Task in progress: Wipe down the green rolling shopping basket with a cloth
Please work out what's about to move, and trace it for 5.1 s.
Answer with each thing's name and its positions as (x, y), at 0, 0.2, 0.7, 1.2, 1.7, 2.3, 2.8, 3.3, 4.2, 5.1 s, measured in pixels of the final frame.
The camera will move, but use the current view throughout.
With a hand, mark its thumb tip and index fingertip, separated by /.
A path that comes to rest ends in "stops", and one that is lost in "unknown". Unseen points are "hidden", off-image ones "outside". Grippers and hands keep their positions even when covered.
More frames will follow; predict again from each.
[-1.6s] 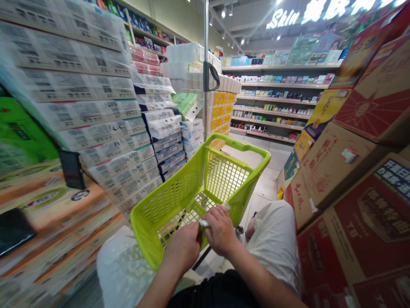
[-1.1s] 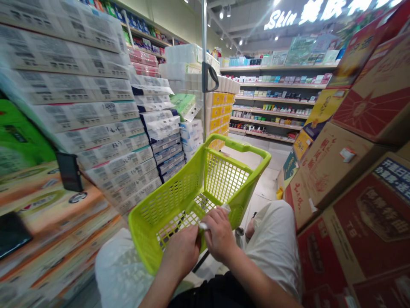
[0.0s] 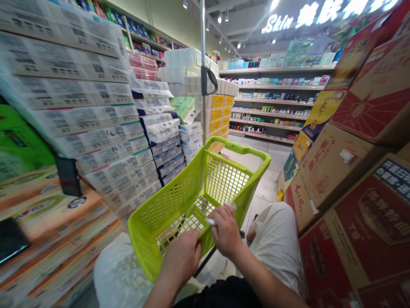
green rolling shopping basket: (195, 203) (195, 203) (196, 204) (199, 203) (206, 202) (217, 200) (221, 193) (217, 187) (213, 187) (216, 189)
small white cloth: (218, 215) (218, 215) (215, 220) (240, 193) (246, 196) (255, 202) (251, 196) (233, 196) (239, 198) (281, 190)
left hand: (197, 242)/(199, 245) (197, 243)/(198, 246) (195, 245)/(199, 246) (187, 236)/(187, 238) (183, 225)/(181, 229) (192, 216)/(188, 223) (188, 197)/(189, 199) (220, 208)/(224, 195) (218, 213)/(221, 201) (218, 213)/(222, 200)
right hand: (215, 223)/(209, 221) (216, 223)/(211, 221) (212, 230)/(206, 227) (241, 194)/(235, 193) (244, 201)/(239, 196) (255, 205)/(250, 201) (248, 200)/(244, 196) (230, 199)/(224, 197) (233, 204)/(228, 198) (280, 193)/(272, 187)

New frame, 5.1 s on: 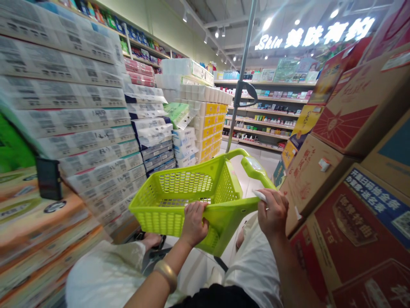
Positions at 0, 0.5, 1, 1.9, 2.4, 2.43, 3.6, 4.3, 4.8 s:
green rolling shopping basket: (204, 195) (202, 195) (203, 195) (203, 195) (203, 196) (203, 196) (201, 195) (194, 200) (191, 197)
small white cloth: (263, 196) (228, 204) (227, 205) (213, 209) (261, 194) (261, 194) (239, 201) (243, 205) (208, 209)
left hand: (204, 219)/(209, 206) (204, 218)/(208, 207) (204, 219)/(208, 207) (205, 216)/(209, 209) (204, 219)/(209, 207) (204, 219)/(209, 207) (203, 219)/(207, 207) (192, 222)/(194, 211) (195, 219)/(196, 211)
right hand: (262, 199)/(255, 193) (224, 209)/(219, 203) (225, 210)/(219, 204) (209, 215)/(202, 208) (261, 197)/(255, 191) (260, 197)/(254, 191) (236, 204)/(230, 198) (243, 210)/(235, 200) (201, 217)/(195, 210)

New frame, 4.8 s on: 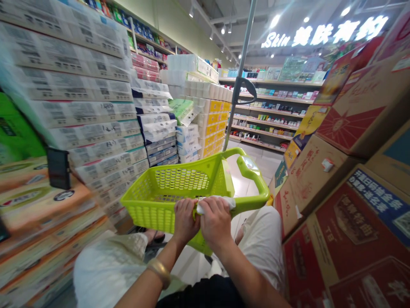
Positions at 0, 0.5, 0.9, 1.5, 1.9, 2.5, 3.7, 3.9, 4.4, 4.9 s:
green rolling shopping basket: (195, 192) (195, 194) (195, 193) (196, 194) (196, 194) (200, 193) (221, 188) (223, 188) (217, 176) (210, 174)
small white cloth: (211, 203) (252, 199) (216, 204) (247, 199) (229, 200) (247, 193) (271, 194) (263, 195) (212, 205) (237, 172)
left hand: (197, 212)/(199, 205) (196, 213)/(198, 204) (197, 212)/(198, 205) (196, 214)/(198, 204) (195, 215)/(198, 205) (200, 216)/(204, 205) (217, 206)/(221, 198) (214, 197)/(219, 192) (204, 184)/(209, 176) (201, 175)/(205, 187)
right hand: (204, 210)/(199, 203) (251, 202)/(244, 194) (209, 213)/(201, 205) (248, 203)/(240, 193) (224, 204)/(217, 196) (250, 197)/(242, 191) (273, 198)/(267, 191) (265, 199)/(260, 193) (218, 212)/(206, 202) (240, 178)/(232, 171)

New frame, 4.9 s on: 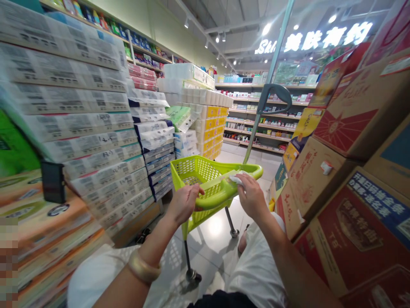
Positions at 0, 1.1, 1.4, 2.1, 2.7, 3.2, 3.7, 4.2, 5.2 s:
green rolling shopping basket: (208, 182) (192, 183) stops
small white cloth: (236, 180) (208, 182) (217, 174) (220, 186) (212, 194) (222, 185) (224, 183) (218, 181) (222, 173)
left hand: (198, 184)/(204, 196) (190, 191)/(196, 199) (186, 192)/(192, 202) (183, 193)/(188, 206) (186, 192)/(189, 206) stops
right hand: (239, 185)/(231, 178) (211, 183)/(209, 188) (218, 173)/(221, 181) (223, 195)/(214, 185) (218, 205)/(209, 193) (225, 195)/(216, 184) (226, 191)/(218, 182) (220, 185)/(212, 180) (222, 173)/(222, 181)

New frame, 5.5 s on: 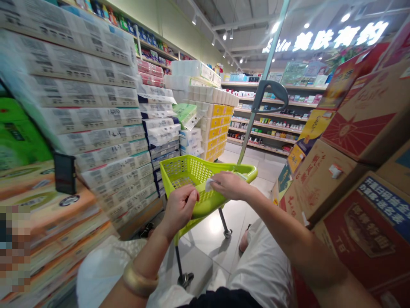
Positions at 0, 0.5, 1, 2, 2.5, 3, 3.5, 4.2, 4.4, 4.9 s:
small white cloth: (210, 184) (208, 191) (214, 195) (209, 203) (210, 208) (210, 204) (212, 187) (241, 175) (237, 178) (227, 190)
left hand: (197, 192)/(198, 204) (196, 192)/(196, 205) (197, 193)/(196, 204) (197, 192)/(196, 203) (198, 192)/(197, 202) (198, 192)/(196, 203) (197, 192)/(195, 204) (186, 190)/(185, 201) (172, 186)/(176, 193) (187, 186)/(192, 180)
right hand: (210, 182)/(213, 189) (209, 190)/(208, 197) (219, 202)/(209, 195) (214, 214)/(204, 201) (213, 220)/(204, 206) (213, 213)/(203, 200) (214, 187)/(208, 190) (244, 173)/(240, 180) (239, 179)/(236, 185) (227, 192)/(227, 198)

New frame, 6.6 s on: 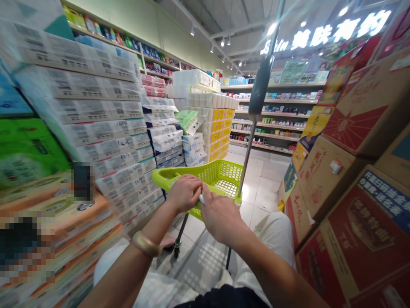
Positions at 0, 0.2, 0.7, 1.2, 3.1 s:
green rolling shopping basket: (208, 186) (207, 185) (208, 189) (207, 188) (212, 212)
small white cloth: (202, 199) (201, 203) (234, 213) (246, 190) (252, 23)
left hand: (203, 188)/(205, 190) (201, 187)/(205, 189) (203, 191)/(207, 191) (203, 193)/(207, 192) (184, 113)/(179, 88)
right hand: (203, 205)/(202, 188) (203, 210)/(202, 193) (234, 222)/(230, 204) (246, 189)/(239, 180) (215, 53)/outside

